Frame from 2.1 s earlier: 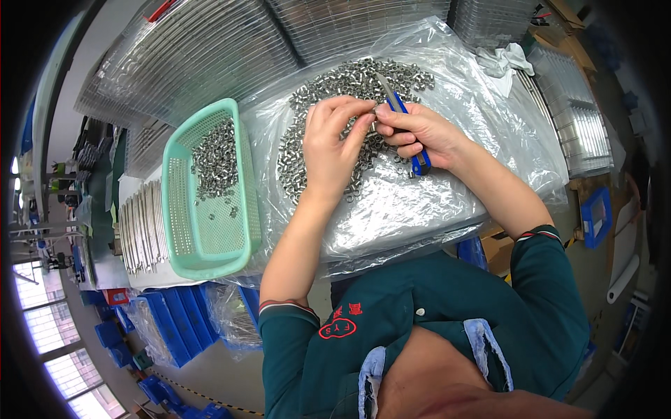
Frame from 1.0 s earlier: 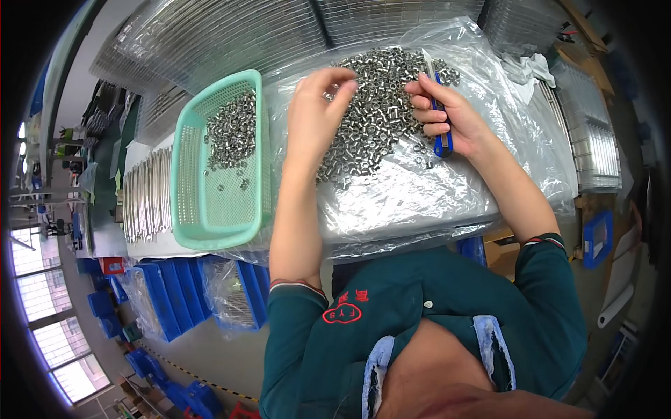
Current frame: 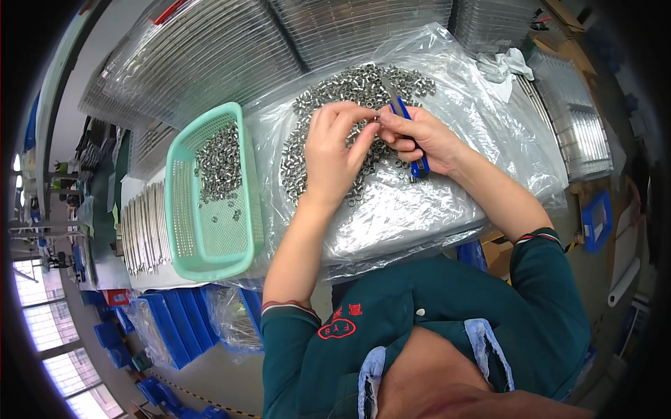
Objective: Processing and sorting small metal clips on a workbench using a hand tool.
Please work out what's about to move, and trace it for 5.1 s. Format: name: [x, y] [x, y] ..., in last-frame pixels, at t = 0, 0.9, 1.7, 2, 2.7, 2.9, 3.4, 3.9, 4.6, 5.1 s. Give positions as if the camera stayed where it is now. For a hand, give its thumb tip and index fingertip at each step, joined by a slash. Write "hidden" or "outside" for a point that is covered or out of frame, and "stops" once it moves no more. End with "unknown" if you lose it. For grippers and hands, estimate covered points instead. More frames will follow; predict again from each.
blue utility knife: [407, 130] [406, 130] [411, 127] [403, 103] [401, 107] [402, 104] [430, 109] [407, 131] [408, 129] [411, 122]
small metal clip: [379, 116] [379, 118] [367, 112] [352, 104] [356, 107] [356, 107] [354, 107] [375, 119] [379, 115] hidden
left hand: [372, 124]/[368, 113] [379, 129]/[373, 116] [364, 119]/[368, 102] [353, 110]/[352, 94] [354, 115]/[350, 105] [351, 113]/[351, 102] [345, 109]/[354, 100] [371, 125]/[363, 96] [379, 128]/[367, 108] [245, 114]/[252, 99]
right hand: [383, 112]/[386, 125] [386, 112]/[384, 125] [386, 109]/[375, 123] [400, 100]/[387, 93] [390, 116]/[388, 99] [391, 113]/[387, 96] [427, 69]/[407, 86] [384, 115]/[383, 128] [386, 108]/[377, 123] [392, 103]/[370, 114]

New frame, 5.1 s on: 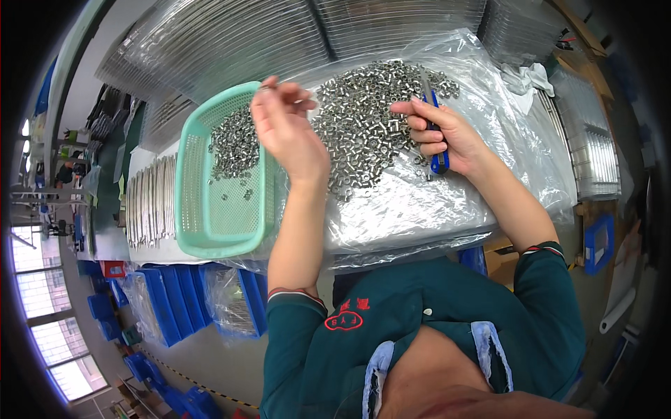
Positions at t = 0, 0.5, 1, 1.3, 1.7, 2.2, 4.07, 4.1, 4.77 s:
small metal clip: hidden hidden [397, 113] [399, 113] [408, 106] [401, 110] hidden hidden hidden
left hand: [271, 92]/[279, 79] [367, 120]/[367, 112] [394, 120]/[394, 106] [397, 120]/[398, 107] [376, 105]/[369, 92] [399, 120]/[394, 107] [306, 86]/[309, 75] [328, 81]/[327, 73] [381, 107]/[378, 98]
right hand: [416, 99]/[393, 109] [426, 85]/[407, 103] [406, 111]/[409, 120] [405, 111]/[404, 122] [415, 98]/[397, 111] [408, 108]/[409, 120] [414, 99]/[396, 108] [415, 98]/[396, 107] [408, 106]/[396, 114]

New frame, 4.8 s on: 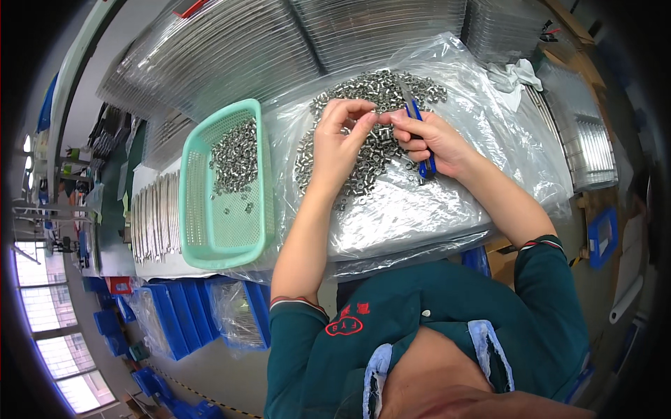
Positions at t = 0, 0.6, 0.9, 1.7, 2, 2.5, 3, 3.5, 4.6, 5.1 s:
small metal clip: [375, 112] [389, 120] [393, 118] [391, 117] [389, 119] [387, 122] [391, 118] hidden hidden hidden
left hand: [371, 117]/[368, 108] [388, 123]/[380, 114] [360, 113]/[357, 106] [390, 130]/[388, 113] [387, 127]/[382, 116] [390, 131]/[382, 112] [393, 131]/[384, 114] [238, 130]/[255, 106] [379, 121]/[375, 110] [386, 127]/[382, 114]
right hand: [397, 114]/[385, 123] [396, 113]/[392, 127] [398, 109]/[383, 125] [397, 116]/[399, 127] [396, 115]/[397, 126] [395, 114]/[390, 126] [399, 112]/[389, 126] [403, 108]/[383, 119] [400, 108]/[387, 118] [397, 115]/[396, 123]

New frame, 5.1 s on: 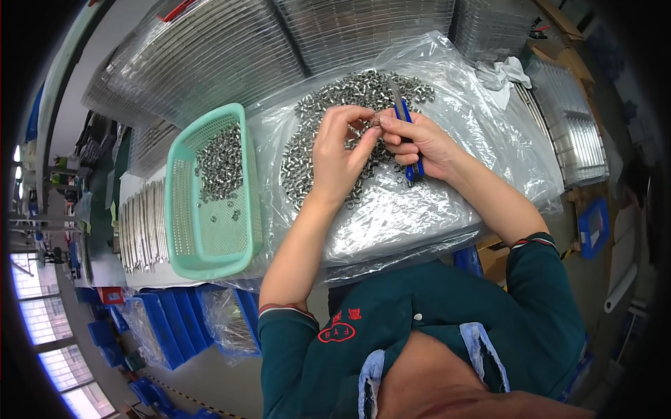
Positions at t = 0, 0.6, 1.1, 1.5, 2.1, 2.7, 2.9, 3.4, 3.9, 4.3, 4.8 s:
left hand: [373, 129]/[369, 116] [362, 126]/[357, 121] [380, 131]/[374, 115] [372, 126]/[369, 113] [372, 126]/[370, 114] [374, 127]/[371, 111] [372, 127]/[369, 114] [378, 130]/[371, 114] [267, 103]/[283, 92] [342, 127]/[333, 121] [375, 127]/[370, 113]
right hand: [385, 116]/[384, 124] [391, 107]/[377, 121] [387, 113]/[384, 125] [384, 116]/[384, 122] [384, 117]/[385, 124] [386, 115]/[380, 119] [383, 117]/[379, 120] [386, 115]/[376, 128] [389, 109]/[372, 119] [392, 104]/[374, 113] [383, 114]/[388, 126]

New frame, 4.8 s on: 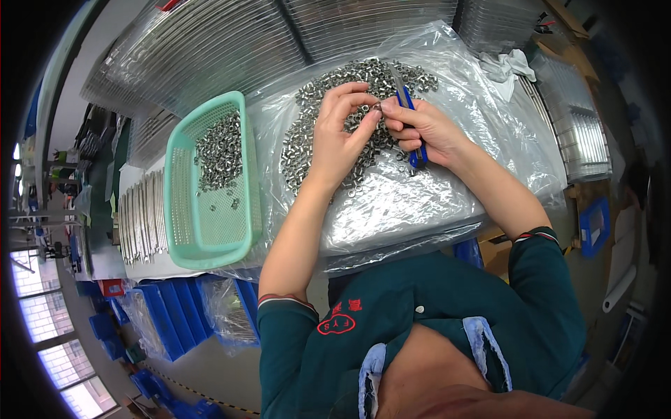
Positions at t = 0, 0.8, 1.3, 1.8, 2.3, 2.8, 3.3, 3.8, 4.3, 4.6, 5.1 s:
small metal clip: hidden hidden hidden hidden hidden hidden hidden hidden [368, 105] [379, 109] [383, 107]
left hand: [378, 115]/[373, 100] [355, 113]/[348, 104] [382, 117]/[374, 105] [380, 117]/[376, 104] [378, 115]/[376, 99] [379, 114]/[375, 102] [231, 102]/[236, 91] [327, 120]/[324, 115] [363, 108]/[362, 101] [375, 115]/[375, 106] [369, 110]/[363, 101]
right hand: [387, 102]/[391, 114] [392, 95]/[373, 109] [389, 101]/[389, 114] unknown

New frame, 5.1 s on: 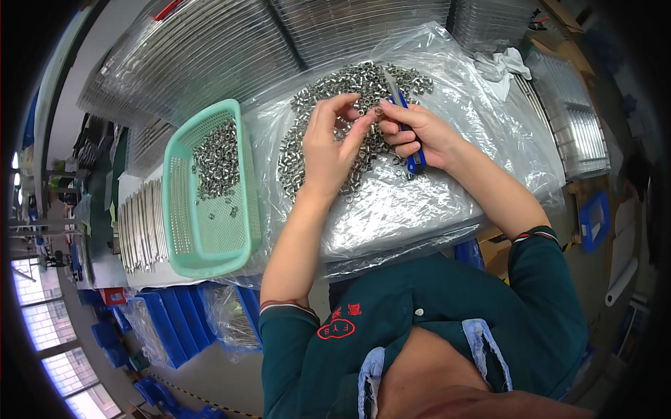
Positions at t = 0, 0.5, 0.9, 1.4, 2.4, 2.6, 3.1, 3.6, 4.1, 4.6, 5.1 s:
blue utility knife: [406, 124] [405, 124] [403, 125] [404, 124] [405, 125] [404, 126] [408, 120] [408, 119] [407, 115] [415, 106] [418, 103]
small metal clip: hidden hidden hidden hidden hidden hidden hidden hidden [335, 102] [396, 174] [396, 173]
left hand: [363, 115]/[357, 106] [373, 121]/[367, 108] [369, 120]/[365, 108] [369, 118]/[367, 107] [372, 121]/[366, 108] [372, 121]/[367, 107] [285, 88]/[290, 82] [328, 125]/[323, 126] [332, 104]/[336, 103] [385, 172]/[393, 172] [380, 131]/[375, 122]
right hand: [383, 103]/[372, 117] [383, 105]/[380, 118] [381, 109]/[381, 115] [383, 108]/[387, 117] [383, 107]/[383, 119] [381, 107]/[373, 120] [386, 100]/[367, 111] [387, 99]/[370, 107] [387, 99]/[370, 106] [397, 84]/[381, 88] [402, 80]/[385, 82]

